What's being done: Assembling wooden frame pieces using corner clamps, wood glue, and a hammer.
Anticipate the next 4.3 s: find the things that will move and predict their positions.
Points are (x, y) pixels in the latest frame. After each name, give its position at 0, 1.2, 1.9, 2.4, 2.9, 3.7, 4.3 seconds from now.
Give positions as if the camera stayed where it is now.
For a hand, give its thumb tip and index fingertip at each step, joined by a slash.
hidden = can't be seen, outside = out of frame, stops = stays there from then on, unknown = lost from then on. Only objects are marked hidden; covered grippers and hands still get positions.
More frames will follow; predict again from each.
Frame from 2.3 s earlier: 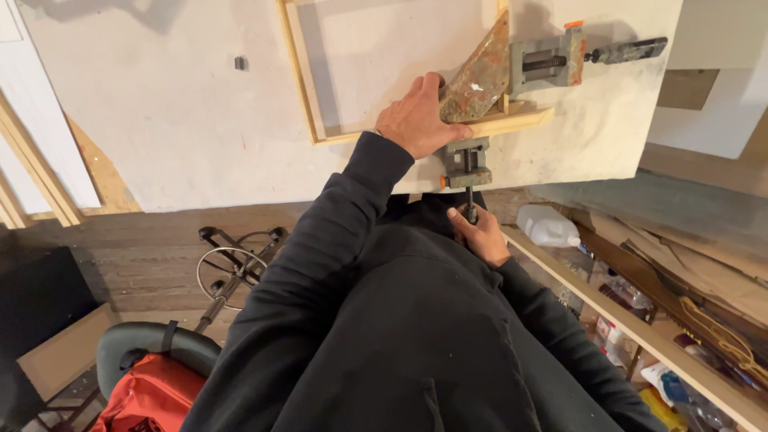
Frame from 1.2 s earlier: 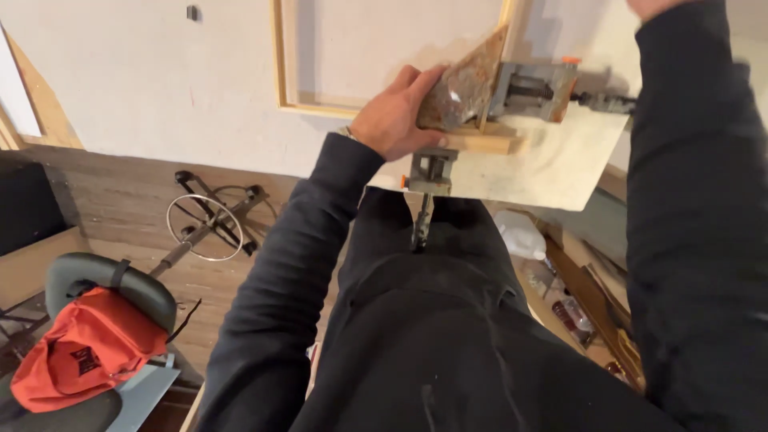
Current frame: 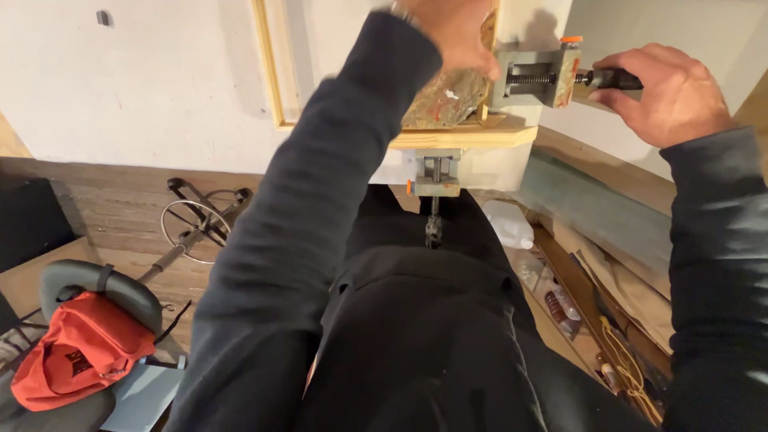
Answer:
metal corner clamp: (468, 102) (456, 101) (471, 94) (499, 102) (488, 103) (485, 101) (473, 106)
rectangular wooden frame: (330, 54) (330, 54) (330, 54) (330, 54) (330, 54) (330, 54) (384, 48)
right hand: (594, 98)/(607, 73) (575, 89)/(610, 90) (576, 97)/(597, 92) (598, 74)/(614, 74) (588, 71)/(611, 75) (595, 78)/(618, 73) (591, 89)/(605, 66)

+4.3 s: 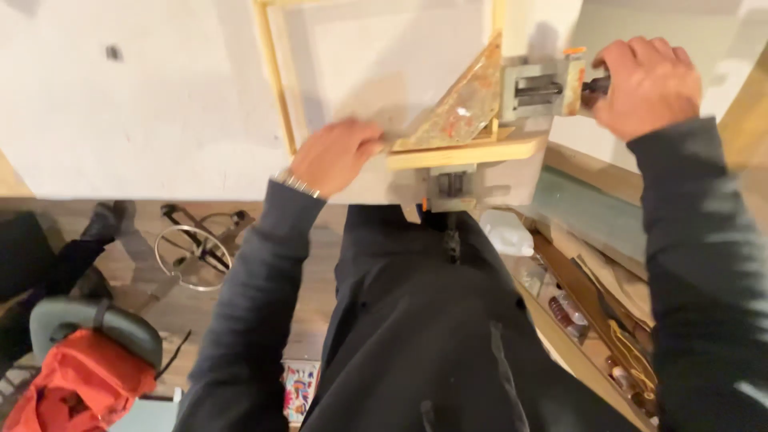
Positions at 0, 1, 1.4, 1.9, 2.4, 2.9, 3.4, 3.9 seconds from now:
metal corner clamp: (474, 116) (435, 120) (437, 118) (425, 117) (407, 106) (413, 110) (417, 105) (418, 102)
rectangular wooden frame: (386, 70) (367, 83) (365, 95) (362, 93) (353, 80) (351, 78) (356, 71) (356, 70)
mitered wooden spacer strip: (466, 155) (450, 146) (452, 145) (412, 168) (416, 153) stops
left hand: (373, 144)/(377, 137) (358, 170)/(358, 173) (363, 176)/(364, 175) (361, 173)/(357, 177) (354, 169)/(354, 168) (344, 168)/(349, 162) stops
right hand: (592, 93)/(604, 70) (450, 225)/(461, 230) (428, 198)/(513, 147) (430, 192)/(457, 159) (527, 151)/(539, 144) (458, 229)/(452, 243) (452, 232)/(471, 230) (455, 231)/(472, 231)

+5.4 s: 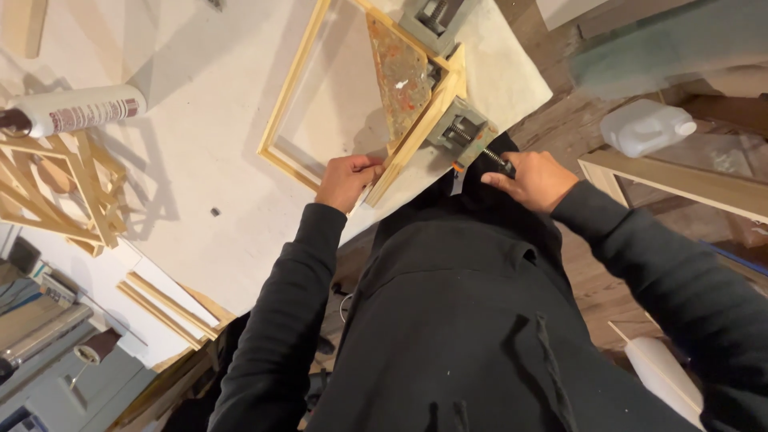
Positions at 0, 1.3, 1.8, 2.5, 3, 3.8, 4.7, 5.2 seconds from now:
metal corner clamp: (412, 86) (468, 131) (430, 50) (464, 47) (445, 49) (470, 48) (502, 87) (451, 131)
rectangular wooden frame: (350, 94) (358, 88) (354, 78) (354, 78) (347, 92) (379, 74) (412, 38) (371, 104)
mitered wooden spacer strip: (415, 134) (429, 154) (455, 104) (455, 104) (455, 104) (455, 104) (444, 121) (409, 166)
left hand: (380, 168)/(383, 167) (475, 68)/(474, 71) (477, 65)/(469, 78) (426, 153)/(387, 105) (457, 83)/(392, 60) (539, 201)/(518, 180) (466, 201)/(456, 204) (473, 213)/(456, 220)
right hand: (486, 178)/(506, 170) (505, 190)/(519, 189) (500, 173)/(518, 174) (510, 164)/(533, 174) (501, 171)/(525, 183) outside (635, 82)/(666, 73) (586, 88)/(573, 61)

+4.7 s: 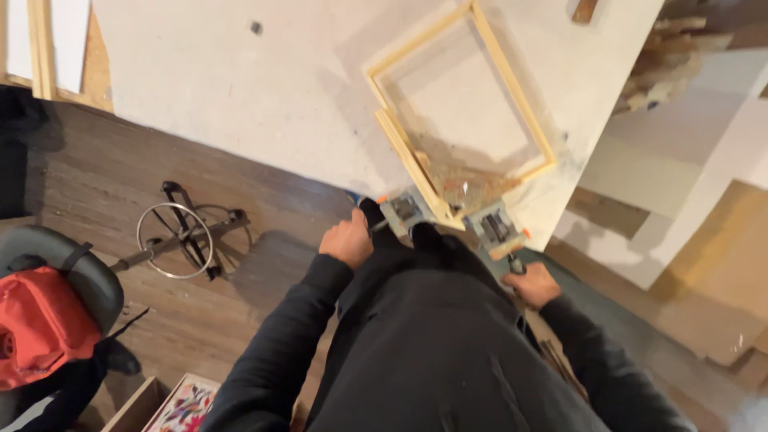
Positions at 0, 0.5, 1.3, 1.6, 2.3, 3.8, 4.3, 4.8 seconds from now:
metal corner clamp: (463, 194) (429, 178) (388, 105) (368, 84) stops
rectangular wooden frame: (462, 108) (417, 101) (351, 47) (331, 34) stops
mitered wooden spacer strip: (414, 170) (378, 163) (324, 113) (301, 93) stops
small stack of metal V-nails: (256, 28) (256, 28) (256, 28) (256, 28) (270, 126) (278, 165) (500, 91) (492, 26)
left hand: (365, 228)/(357, 223) (366, 239)/(350, 231) (264, 144)/(259, 134) (239, 62)/(233, 30) (245, 122)/(254, 107) (261, 141)/(258, 137) (297, 187)/(287, 184) (366, 231)/(352, 228)
right hand: (504, 272)/(517, 284) (499, 245)/(509, 225) (507, 155)/(509, 138) (505, 180)/(520, 156) (270, 135)/(267, 135) (288, 170)/(289, 170) (502, 100)/(514, 100) (577, 3)/(578, 9)

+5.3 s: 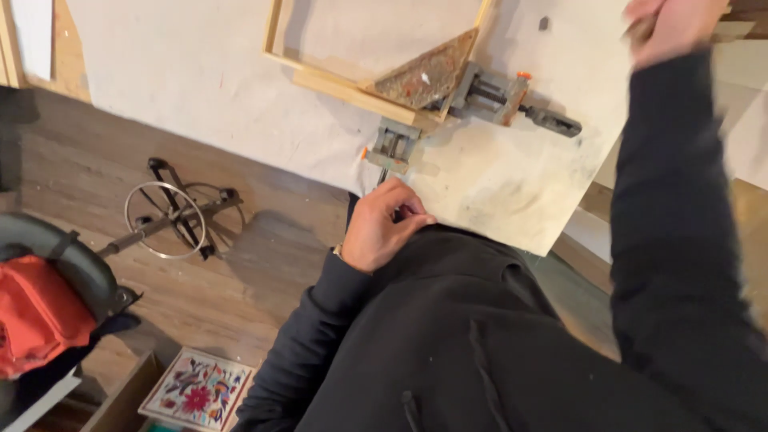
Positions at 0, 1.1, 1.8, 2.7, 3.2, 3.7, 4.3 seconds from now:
wooden-handled hammer: hidden (516, 188) (521, 204) (517, 213) (498, 196) (480, 167) (466, 165)
single metal V-nail: hidden (459, 241) hidden (429, 114) stops
left hand: (431, 222)/(418, 217) (451, 247)/(449, 240) (410, 147)/(411, 150) (421, 122)/(420, 125) stops

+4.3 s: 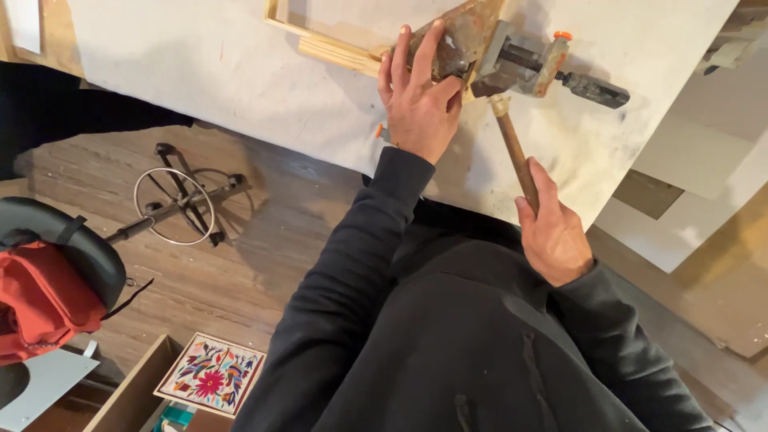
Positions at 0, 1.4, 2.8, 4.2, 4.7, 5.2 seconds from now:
metal corner clamp: (460, 48) (460, 48) (460, 48) (460, 48) (459, 47) (433, 106)
rectangular wooden frame: (360, 17) (360, 17) (360, 17) (360, 17) outside (420, 1)
mitered wooden spacer strip: (368, 64) (368, 64) (368, 64) (368, 64) (383, 72) (370, 81)
wooden-handled hammer: (510, 138) (592, 151) (517, 130) (711, 3) outside outside
left hand: (458, 89)/(456, 90) (451, 87)/(450, 91) (454, 66)/(436, 26) (407, 144)/(377, 109) (406, 196)/(388, 173) (336, 194)/(330, 179)
right hand: (519, 203)/(537, 159) (542, 209)/(550, 195) (533, 204)/(544, 168) (684, 76)/(716, 25) (595, 94)/(601, 75) (518, 201)/(529, 188)

